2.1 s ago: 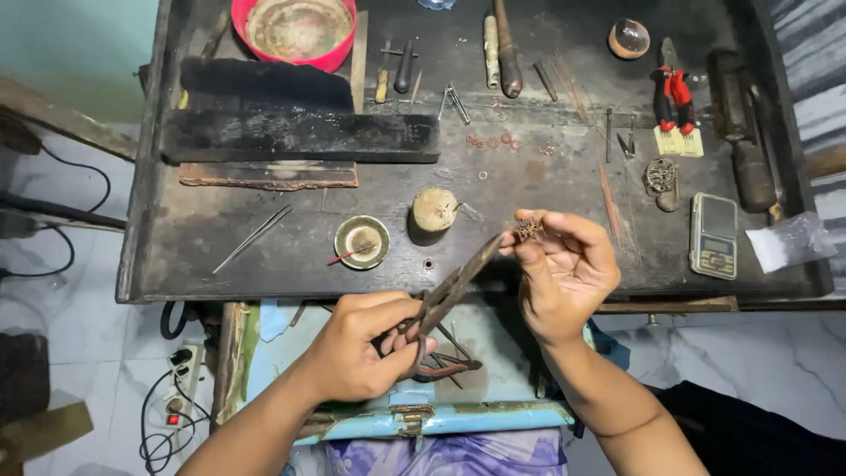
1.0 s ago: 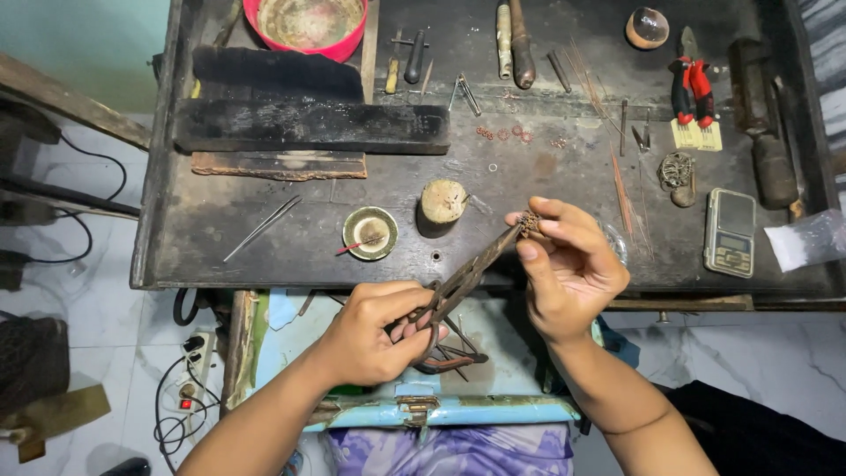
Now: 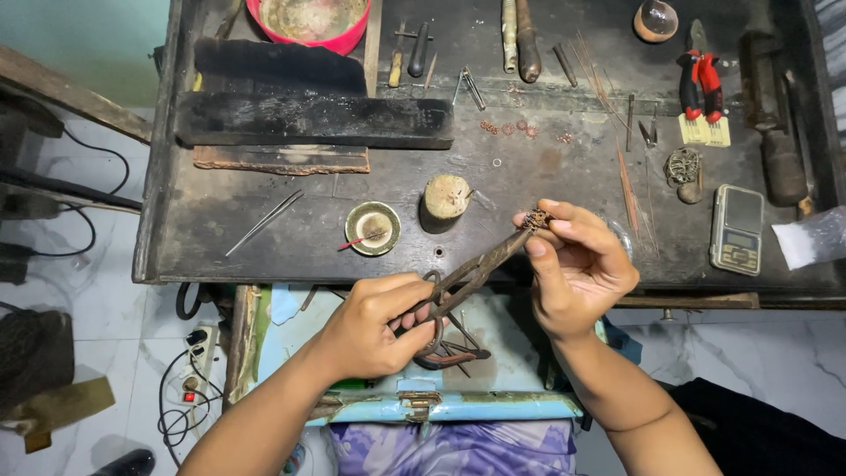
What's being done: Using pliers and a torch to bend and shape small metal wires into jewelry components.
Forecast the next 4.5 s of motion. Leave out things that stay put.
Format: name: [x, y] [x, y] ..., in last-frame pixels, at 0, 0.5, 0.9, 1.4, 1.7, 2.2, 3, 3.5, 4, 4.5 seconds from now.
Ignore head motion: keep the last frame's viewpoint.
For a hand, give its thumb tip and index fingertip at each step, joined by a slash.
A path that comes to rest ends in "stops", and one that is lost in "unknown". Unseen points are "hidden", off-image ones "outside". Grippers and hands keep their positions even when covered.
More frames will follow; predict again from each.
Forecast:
dark metal shears: [465, 278] [465, 276] [465, 276] [466, 280] [471, 286] [475, 294] [469, 295] stops
copper wire filigree ring: [535, 218] [535, 218] [536, 216] [536, 220] [548, 229] [554, 240] [544, 242] stops
left hand: [436, 319]/[427, 323] [432, 316]/[420, 320] [433, 317]/[421, 321] [435, 320]/[426, 325] [438, 322]/[436, 325] [438, 334]/[444, 334] [433, 342]/[426, 340] [434, 339]/[426, 335] [432, 334]/[422, 330] [432, 331]/[423, 330]
right hand: [534, 238]/[557, 228] [532, 235]/[557, 227] [532, 235]/[555, 227] [529, 238]/[555, 229] [540, 253]/[581, 227] [554, 263]/[575, 231] [533, 274]/[566, 243] [541, 262]/[567, 245] [537, 260]/[562, 245] [534, 257]/[558, 245]

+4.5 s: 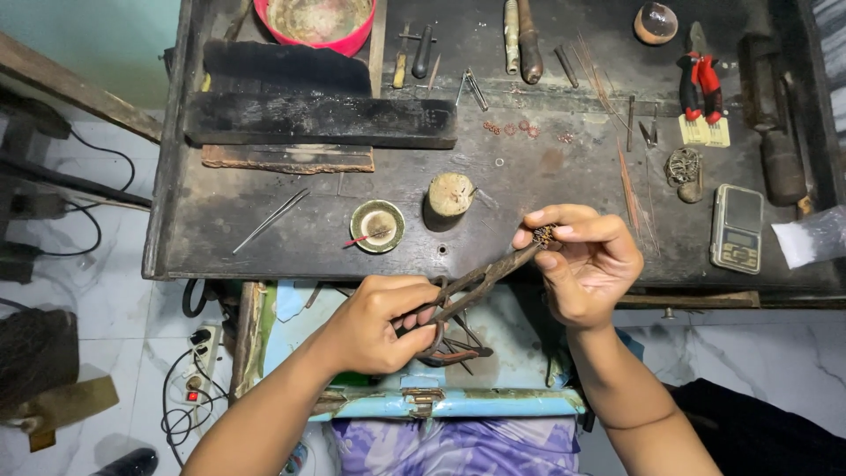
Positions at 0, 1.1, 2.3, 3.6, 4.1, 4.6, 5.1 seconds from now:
left hand: [437, 326]/[428, 324] [439, 326]/[442, 328] [435, 336]/[430, 335] [435, 332]/[424, 332] [434, 327]/[438, 324] [440, 331]/[436, 332] [442, 333]/[443, 335]
right hand: [537, 253]/[561, 241] [555, 258]/[573, 243] [549, 262]/[577, 238] [535, 249]/[564, 237] stops

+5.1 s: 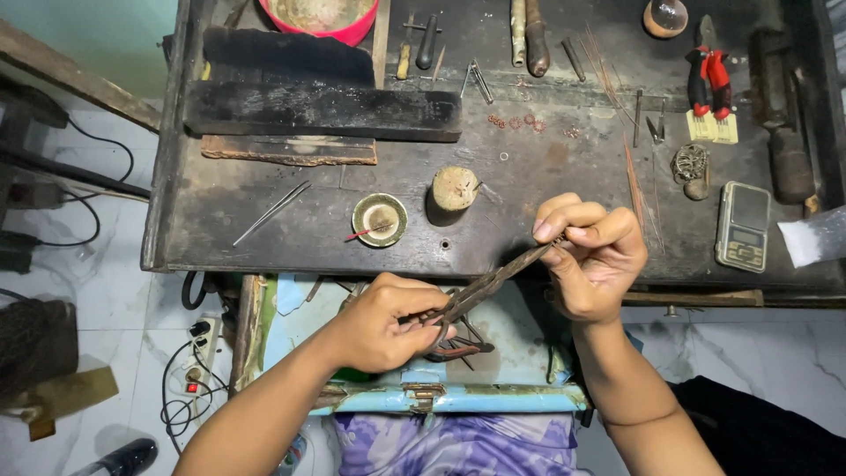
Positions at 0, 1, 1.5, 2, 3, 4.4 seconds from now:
left hand: [446, 329]/[446, 331] [447, 339]/[435, 336] [443, 337]/[438, 332] [447, 336]/[429, 333] [439, 326]/[428, 330] [439, 343]/[429, 342]
right hand: [543, 247]/[576, 244] [543, 265]/[579, 242] [537, 260]/[569, 241] [530, 259]/[570, 242] [537, 251]/[575, 244] [539, 257]/[575, 249]

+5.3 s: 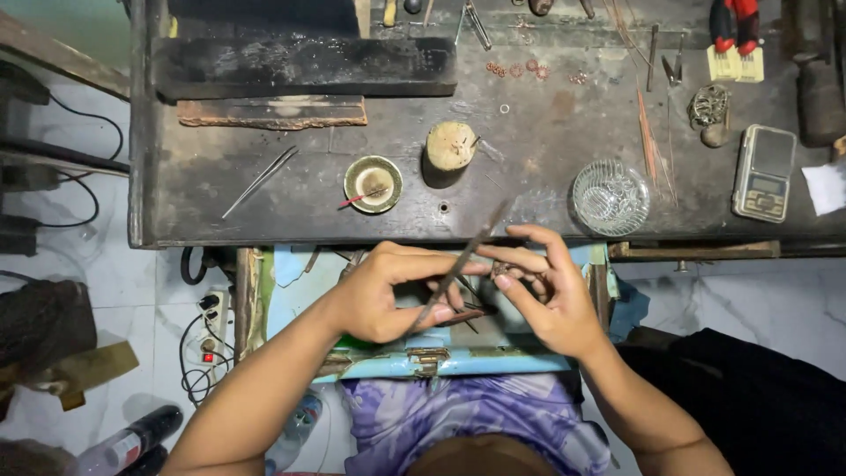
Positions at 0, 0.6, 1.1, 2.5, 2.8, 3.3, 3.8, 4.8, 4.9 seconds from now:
dark metal shears: [453, 274] [446, 236] [416, 222] [427, 290] [455, 350] [436, 298] [422, 280] stops
copper wire filigree ring: [501, 270] [525, 249] [529, 163] [527, 171] [528, 174] [519, 182] [507, 132] [361, 52] [361, 52]
left hand: [457, 313]/[482, 270] [449, 277]/[458, 257] [427, 274]/[441, 250] [431, 331]/[431, 316] [404, 351]/[394, 337] [404, 311]/[396, 294] [424, 357]/[409, 331] [137, 301]/[141, 292] outside
right hand: [501, 281]/[511, 234] [522, 261]/[530, 235] [525, 196]/[549, 139] [532, 198]/[568, 112] [530, 198]/[567, 121] [521, 208]/[553, 137] [507, 162]/[521, 118] [412, 52]/[401, 8] [465, 48]/[464, 41]

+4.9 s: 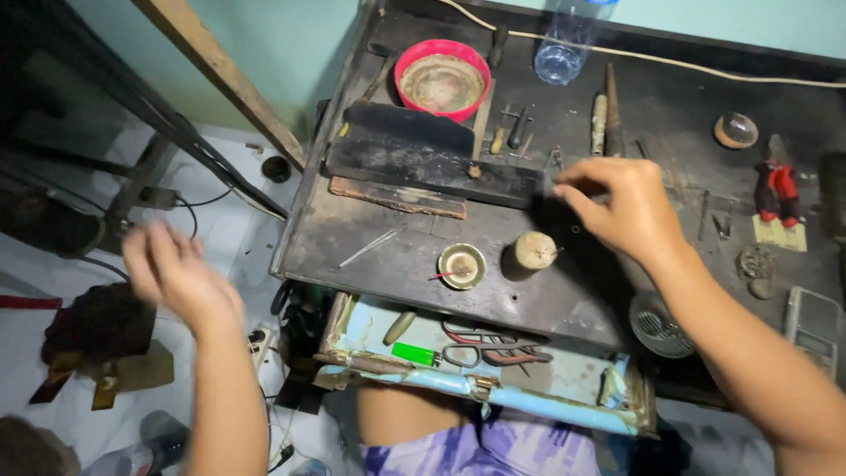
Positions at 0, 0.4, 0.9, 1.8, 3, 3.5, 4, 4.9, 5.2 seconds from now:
long metal gas torch: hidden hidden hidden [321, 314] [512, 334] [509, 319] [514, 310] [471, 282] [455, 251]
green lighter: [415, 354] [415, 354] [415, 354] [415, 354] [412, 344] [495, 283] [492, 302] [440, 365] [445, 352]
left hand: [162, 232]/[157, 233] [262, 173]/[260, 158] [251, 210]/[255, 196] [372, 366]/[387, 365] [412, 353]/[418, 325] [494, 245]/[502, 286] [486, 269]/[499, 311] [453, 351]/[439, 321] [436, 311]/[435, 280]
right hand: [559, 190]/[560, 186] [645, 371]/[642, 394] [516, 427]/[506, 409] [375, 406]/[375, 416] [488, 404]/[475, 380] [490, 401]/[519, 349] [487, 382]/[528, 326] [459, 359]/[493, 301] [440, 383]/[470, 299]

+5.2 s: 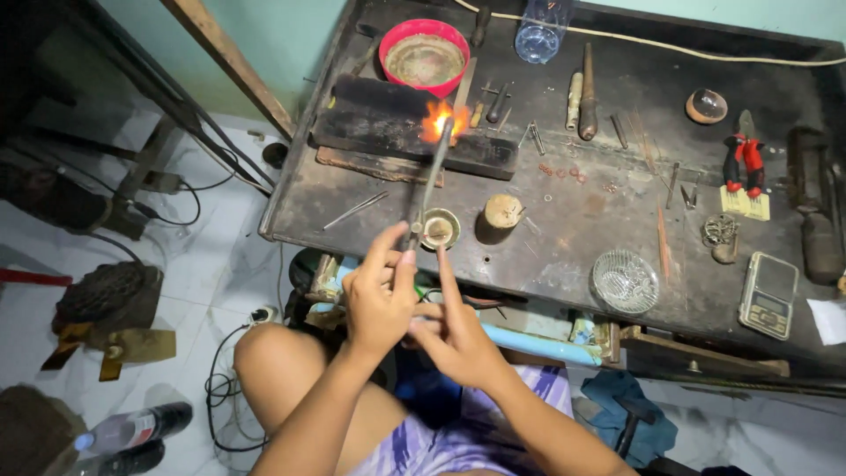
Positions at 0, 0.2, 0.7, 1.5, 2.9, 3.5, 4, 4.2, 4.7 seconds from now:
long metal gas torch: [424, 201] [411, 196] [406, 193] [413, 193] [420, 203] [396, 197] [414, 195] [400, 196] [406, 194]
left hand: [407, 256]/[406, 227] [388, 258]/[392, 228] [385, 255]/[389, 223] [390, 248]/[398, 215] [395, 255]/[404, 224] [375, 248]/[382, 218] [392, 251]/[396, 220] [379, 252]/[383, 219] [384, 250]/[391, 217]
right hand: [414, 327]/[443, 252] [480, 335]/[473, 302] [509, 328]/[506, 315] [512, 323]/[509, 313] stops

